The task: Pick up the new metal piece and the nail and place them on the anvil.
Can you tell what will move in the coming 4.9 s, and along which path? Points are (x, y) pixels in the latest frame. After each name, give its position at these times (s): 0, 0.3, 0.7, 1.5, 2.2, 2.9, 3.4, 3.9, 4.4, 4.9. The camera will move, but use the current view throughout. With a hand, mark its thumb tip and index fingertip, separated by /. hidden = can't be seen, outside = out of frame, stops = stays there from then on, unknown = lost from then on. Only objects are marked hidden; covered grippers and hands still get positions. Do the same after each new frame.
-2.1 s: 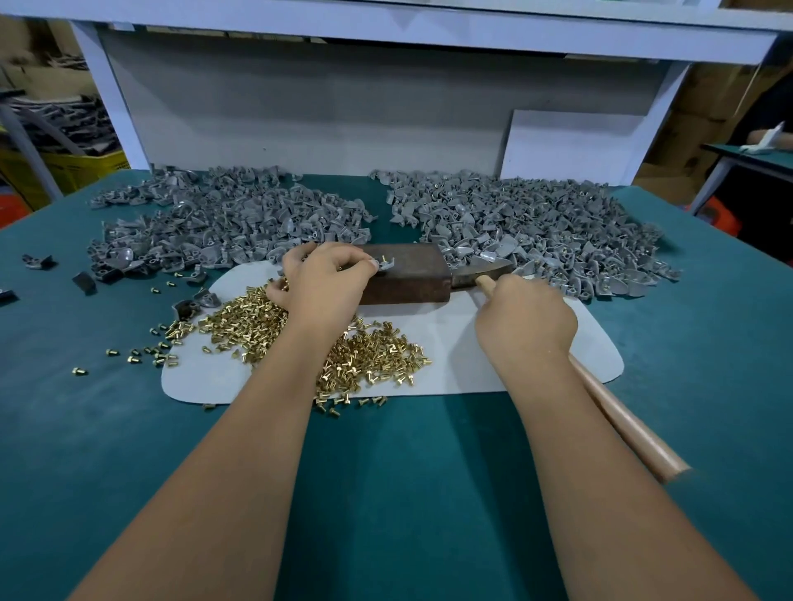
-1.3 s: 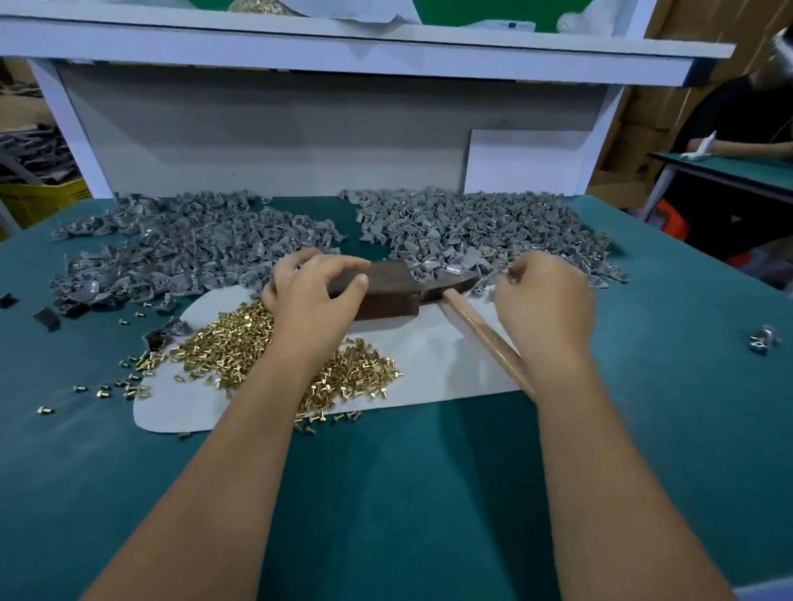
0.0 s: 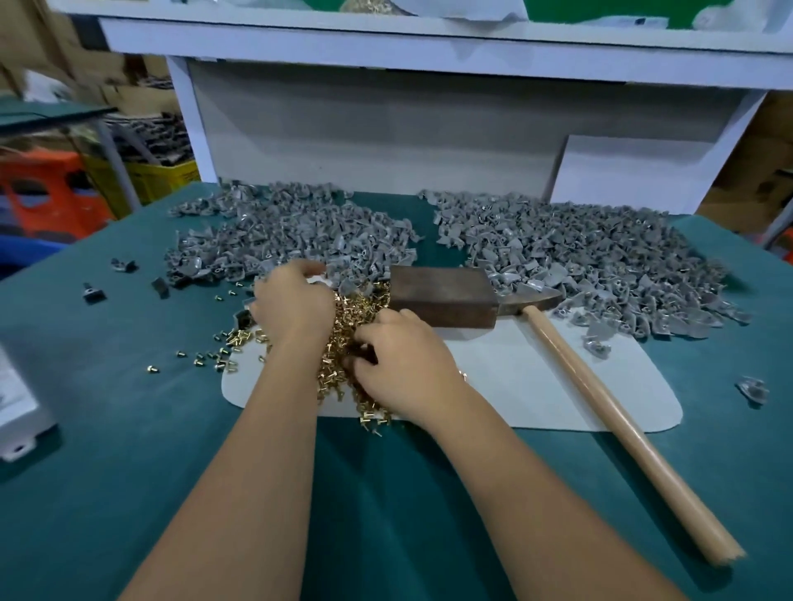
small gray metal piece: hidden hidden hidden (460, 280) (454, 273) (452, 278) (454, 278) (452, 282) (443, 280) (441, 280)
left hand: (306, 294)/(322, 264) (344, 284)/(357, 264) (349, 279)/(363, 256) (415, 265)/(420, 251) (446, 279)/(444, 242) (426, 277)/(434, 224) (439, 278)/(454, 261) (444, 278)/(446, 275) (441, 279)/(443, 280) (440, 279)/(441, 280)
right hand: (348, 352)/(353, 346) (368, 341)/(366, 345) (414, 306)/(409, 306) (480, 281)/(469, 274) (470, 266)/(462, 263) (473, 273)/(463, 264) (467, 270)/(460, 268) (462, 265)/(458, 270) (448, 269)/(444, 275) (445, 268)/(443, 276)

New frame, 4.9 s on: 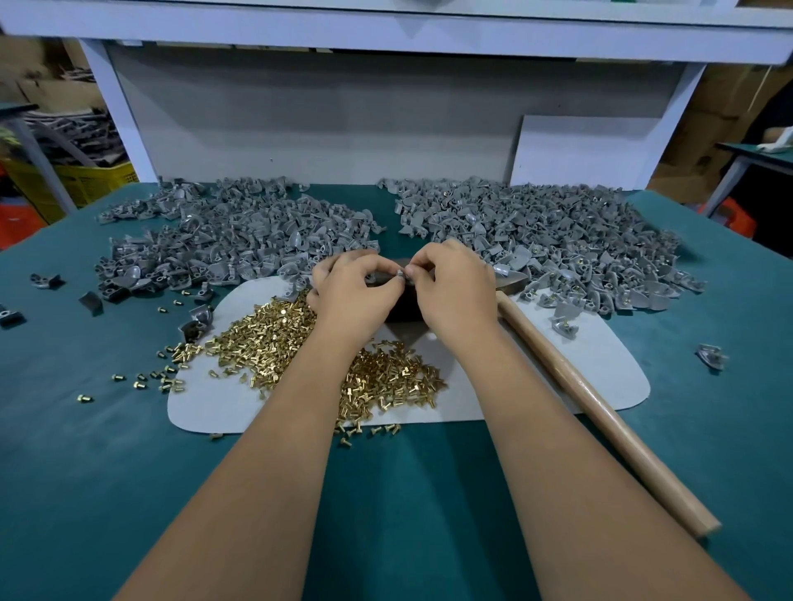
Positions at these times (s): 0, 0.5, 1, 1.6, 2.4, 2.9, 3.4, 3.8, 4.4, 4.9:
left hand: (403, 272)/(404, 273) (406, 270)/(405, 272) (407, 269)/(405, 273) (407, 270)/(405, 274) (402, 268)/(403, 270) (331, 267)/(339, 235) (392, 271)/(398, 268) stops
right hand: (407, 260)/(407, 268) (407, 259)/(407, 265) (413, 265)/(407, 273) (412, 263)/(410, 263) (408, 265)/(407, 271) (403, 276)/(396, 266) (432, 267)/(406, 258) (406, 267)/(399, 272) (410, 270)/(404, 273) (420, 263)/(405, 261)

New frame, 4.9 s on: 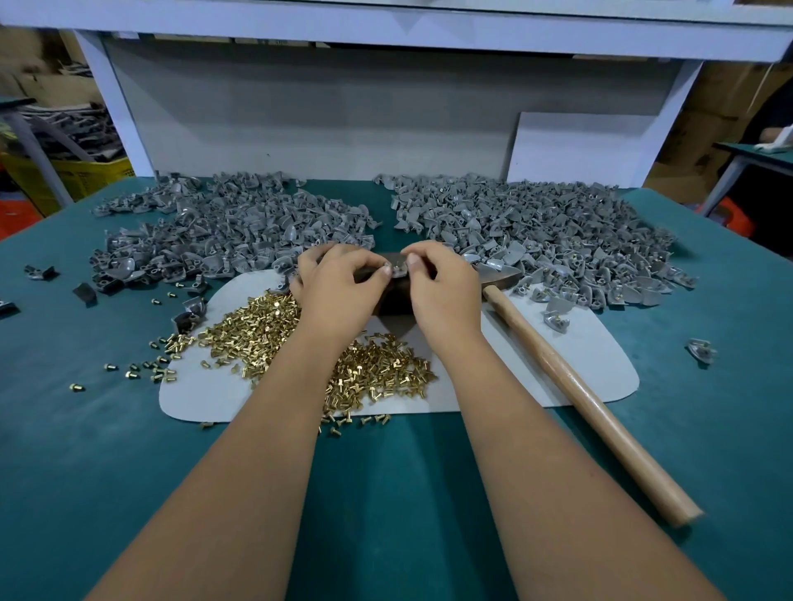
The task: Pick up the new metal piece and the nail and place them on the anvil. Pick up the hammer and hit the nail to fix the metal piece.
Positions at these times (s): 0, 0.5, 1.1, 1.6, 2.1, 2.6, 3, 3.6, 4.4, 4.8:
wooden-handled hammer: (564, 377) (564, 377) (564, 377) (572, 360) (545, 295) (535, 299) (523, 310) (527, 308) (523, 315) (528, 310)
right hand: (413, 257)/(398, 255) (426, 251)/(407, 243) (495, 256)/(471, 250) (515, 313)/(527, 314) (487, 250)/(488, 228) (486, 268)/(476, 213) (464, 276)/(445, 223) (470, 274)/(451, 218) (463, 284)/(444, 231) (470, 289)/(455, 235)

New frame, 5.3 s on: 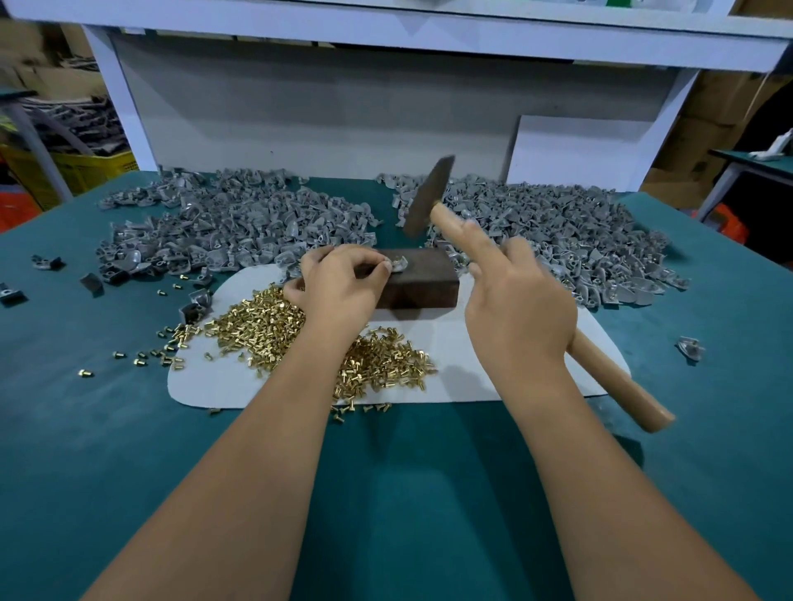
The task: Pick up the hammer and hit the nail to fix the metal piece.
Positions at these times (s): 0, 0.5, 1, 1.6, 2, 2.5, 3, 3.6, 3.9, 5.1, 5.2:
wooden-handled hammer: (533, 305) (568, 324) (543, 285) (509, 309) (517, 322) (516, 327) (505, 303) (513, 288) (521, 281) (514, 307) (512, 296)
right hand: (485, 272)/(476, 220) (531, 283)/(528, 240) (500, 252)/(518, 251) (472, 278)/(476, 275) (406, 256)/(400, 265) (405, 257)/(400, 263) (466, 239)/(461, 247) (479, 263)/(494, 275) (478, 260)/(461, 206) (480, 276)/(458, 209) (479, 278)/(459, 203)

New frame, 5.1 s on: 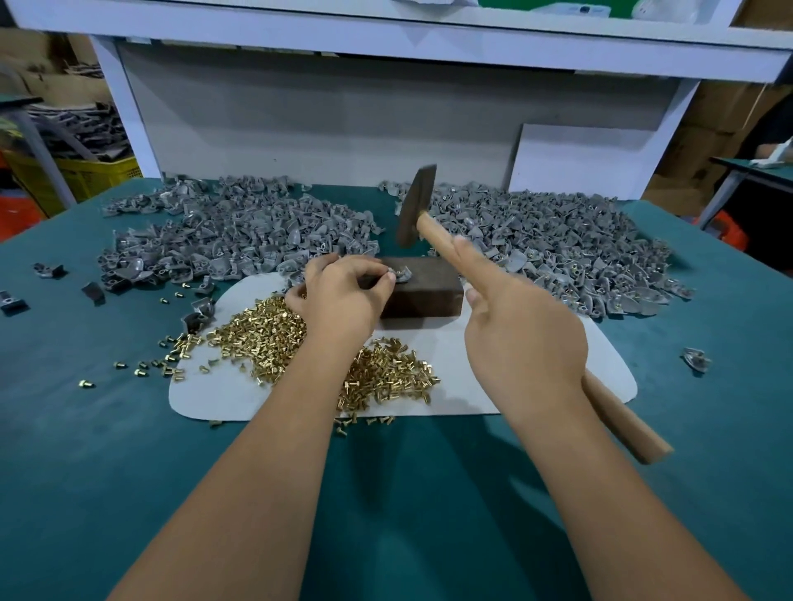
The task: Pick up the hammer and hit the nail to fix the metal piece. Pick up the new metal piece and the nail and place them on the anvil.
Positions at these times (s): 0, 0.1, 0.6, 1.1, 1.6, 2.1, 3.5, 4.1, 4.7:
wooden-handled hammer: (520, 320) (519, 308) (526, 334) (582, 358) (574, 370) (566, 383) stops
small gray metal piece: (403, 274) (402, 272) (401, 275) (400, 262) (426, 260) hidden hidden hidden hidden
small gray metal piece: hidden hidden hidden hidden hidden hidden (330, 250) (382, 270) (388, 270)
left hand: (395, 270)/(393, 278) (394, 270)/(394, 278) (394, 268)/(395, 275) (390, 259)/(397, 264) (415, 260)/(420, 250) (396, 264)/(414, 248) (346, 256)/(343, 224) (391, 264)/(386, 236) (378, 266)/(381, 224)
right hand: (484, 287)/(463, 219) (483, 288)/(464, 214) (486, 300)/(458, 238) (548, 321)/(542, 301) (429, 259)/(438, 233) (444, 245)/(469, 201) (358, 327)/(353, 330) (434, 278)/(424, 270) (462, 275)/(453, 274)

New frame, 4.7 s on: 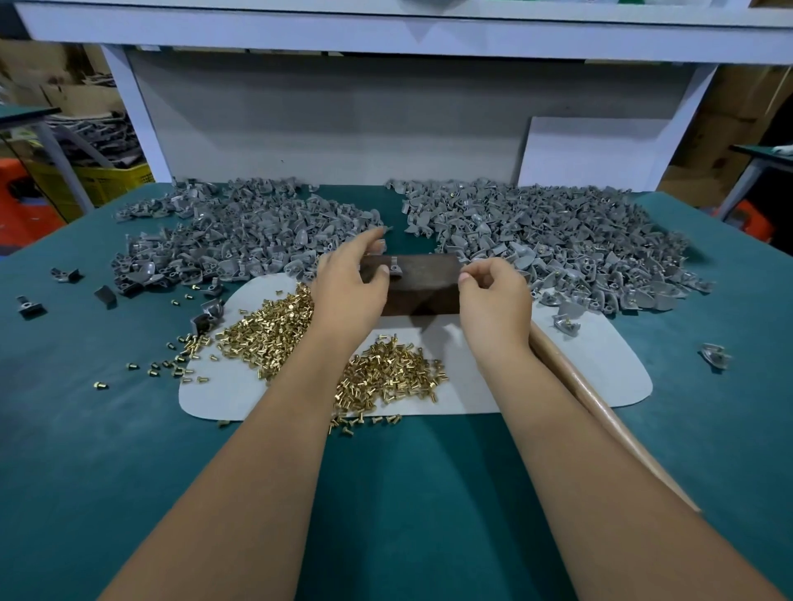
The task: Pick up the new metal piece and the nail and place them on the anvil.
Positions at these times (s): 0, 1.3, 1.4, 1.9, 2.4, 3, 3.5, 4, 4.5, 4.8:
small gray metal piece: (394, 269) (408, 272) (407, 273) (405, 274) (404, 275) (404, 275) (405, 275) (406, 274) stops
left hand: (384, 265)/(386, 223) (395, 267)/(401, 261) (396, 268)/(401, 267) stops
right hand: (469, 272)/(459, 272) (412, 257)/(405, 257) (411, 262)/(405, 263) (411, 265)/(404, 267) (406, 266)/(399, 268) (406, 264)/(400, 269) (406, 262)/(400, 269) (407, 262)/(400, 267) (416, 267)/(405, 265) (423, 260)/(410, 254)

